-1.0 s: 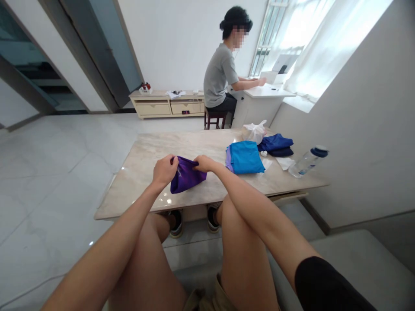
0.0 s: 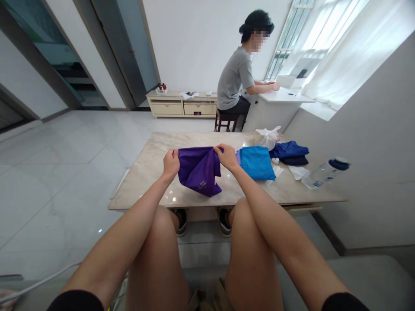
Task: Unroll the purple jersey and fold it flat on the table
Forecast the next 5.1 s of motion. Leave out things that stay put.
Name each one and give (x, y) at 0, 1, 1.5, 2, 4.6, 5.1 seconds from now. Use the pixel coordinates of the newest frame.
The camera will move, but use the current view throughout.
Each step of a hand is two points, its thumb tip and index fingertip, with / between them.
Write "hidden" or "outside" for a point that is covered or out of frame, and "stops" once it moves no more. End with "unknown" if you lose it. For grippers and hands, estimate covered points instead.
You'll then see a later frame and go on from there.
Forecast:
purple jersey: (199, 169) (213, 181) (214, 179) (215, 182) (208, 185) (206, 178)
left hand: (176, 149)/(180, 154) (208, 158)/(208, 160) (208, 154)/(207, 156) (205, 166)/(208, 165) (198, 177)/(204, 175) (194, 166)/(197, 163)
right hand: (215, 147)/(214, 149) (214, 155)/(216, 152) (215, 163)/(214, 166) (221, 161)/(212, 157) unknown

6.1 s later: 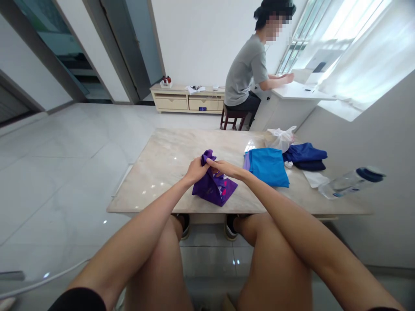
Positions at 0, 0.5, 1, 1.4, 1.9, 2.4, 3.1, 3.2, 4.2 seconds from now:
purple jersey: (214, 182) (215, 177) (217, 181) (216, 153) (210, 168) (203, 175) (211, 171) (212, 167) (209, 180)
left hand: (209, 162)/(209, 162) (208, 162)/(207, 160) (217, 171)/(214, 169) (208, 135)/(209, 138) (211, 157)/(208, 162) (205, 148)/(205, 152) (206, 155)/(204, 161) (197, 146)/(197, 153) (225, 171)/(223, 163)
right hand: (206, 161)/(208, 172) (215, 162)/(214, 163) (214, 159)/(212, 165) (227, 140)/(224, 142) (216, 157)/(216, 158) (211, 166)/(208, 165) (215, 163)/(215, 161) (221, 155)/(221, 156) (225, 152)/(220, 151)

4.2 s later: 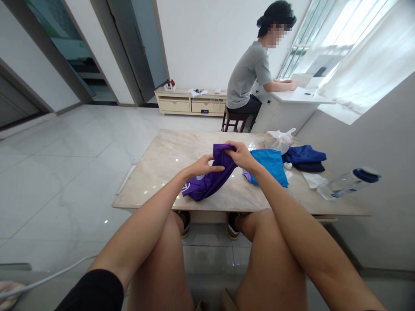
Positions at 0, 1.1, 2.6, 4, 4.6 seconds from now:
purple jersey: (210, 177) (214, 163) (206, 181) (215, 191) (204, 191)
left hand: (225, 169)/(224, 162) (178, 153)/(181, 143) (202, 181)/(195, 169) (200, 202)/(202, 177) (187, 180)/(184, 174)
right hand: (225, 151)/(221, 150) (255, 158)/(254, 157) (227, 182)/(220, 179) (218, 174)/(219, 165) (225, 183)/(225, 184)

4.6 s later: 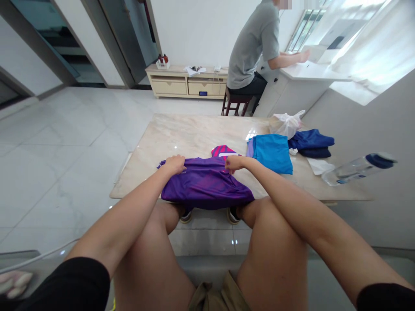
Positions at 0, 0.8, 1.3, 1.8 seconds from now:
left hand: (186, 169)/(182, 163) (181, 173)/(181, 173) stops
right hand: (227, 171)/(226, 172) (221, 172)/(224, 164) (221, 171)/(223, 169) (222, 169)/(222, 167)

